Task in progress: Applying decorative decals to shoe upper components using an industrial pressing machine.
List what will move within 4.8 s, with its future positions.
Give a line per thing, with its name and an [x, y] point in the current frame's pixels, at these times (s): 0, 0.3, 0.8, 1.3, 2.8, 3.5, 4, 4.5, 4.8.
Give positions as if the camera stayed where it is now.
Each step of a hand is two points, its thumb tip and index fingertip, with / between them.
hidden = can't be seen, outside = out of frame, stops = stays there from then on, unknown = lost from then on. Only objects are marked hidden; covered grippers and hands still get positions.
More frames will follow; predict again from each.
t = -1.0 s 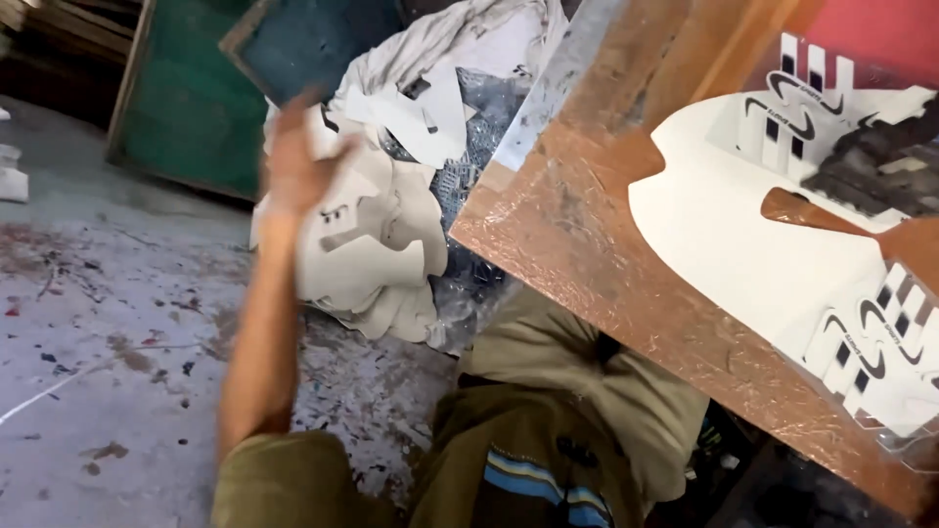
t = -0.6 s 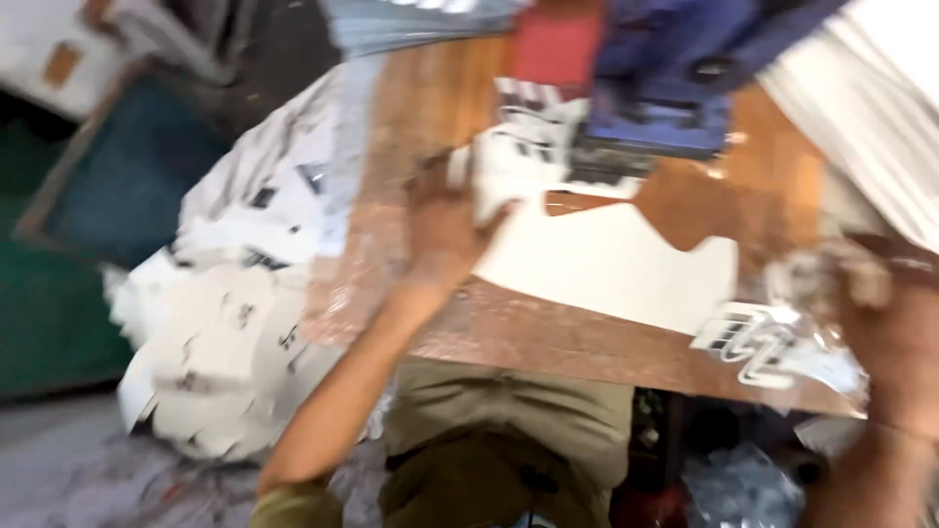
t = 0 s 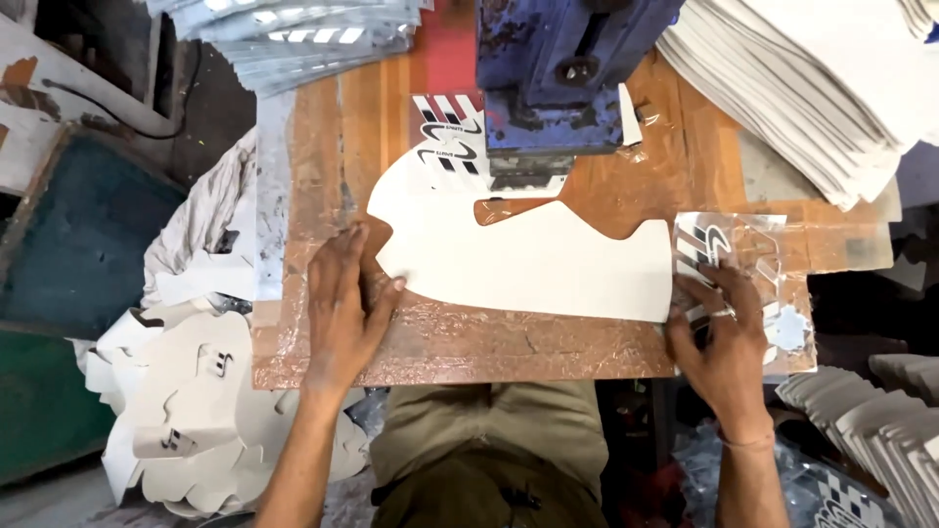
white shoe upper with printed logos: [514, 265] [514, 265] [514, 265] [513, 262] [381, 353] stops
plain white shoe upper: hidden hidden hidden hidden [535, 361] [514, 259] [529, 270] [516, 266] [516, 266]
clear decal sheet with striped logos: [729, 279] [753, 283] [757, 277] [784, 290] [778, 302] [778, 302] [854, 368] [518, 230] [585, 159]
clear decal film with striped logos: [458, 144] [458, 144] [458, 144] [450, 142] [277, 258] stops
left hand: [398, 281]/[360, 227] [394, 276]/[353, 223] [430, 188]/[375, 126] [426, 176]/[383, 128] [514, 294]/[467, 209] [501, 194]/[441, 120] [496, 257]/[488, 199] [487, 256]/[487, 188] [502, 245]/[466, 166]
right hand: [674, 313]/[684, 283] [733, 316]/[713, 295] [705, 294]/[713, 276] [757, 289]/[763, 286] [614, 345]/[618, 318] [594, 178]/[624, 141] [894, 387]/[908, 398] [583, 232]/[599, 201] [620, 149]/[628, 118]

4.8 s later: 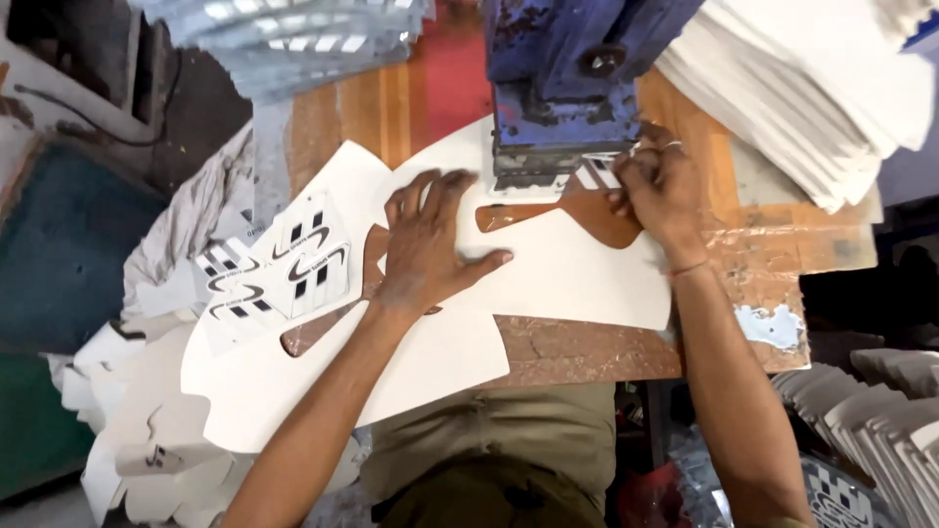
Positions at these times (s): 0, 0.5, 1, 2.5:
white shoe upper with printed logos: [384, 370] [384, 370] [384, 370] [404, 397]
clear decal sheet with striped logos: [590, 172] [592, 171] [598, 175] [569, 193]
left hand: [510, 259]/[471, 179] [514, 254]/[488, 181] [516, 259]/[493, 188] outside
right hand: [624, 161]/[631, 130] [635, 159]/[642, 121] [638, 166]/[645, 130] [336, 273]/[315, 239]

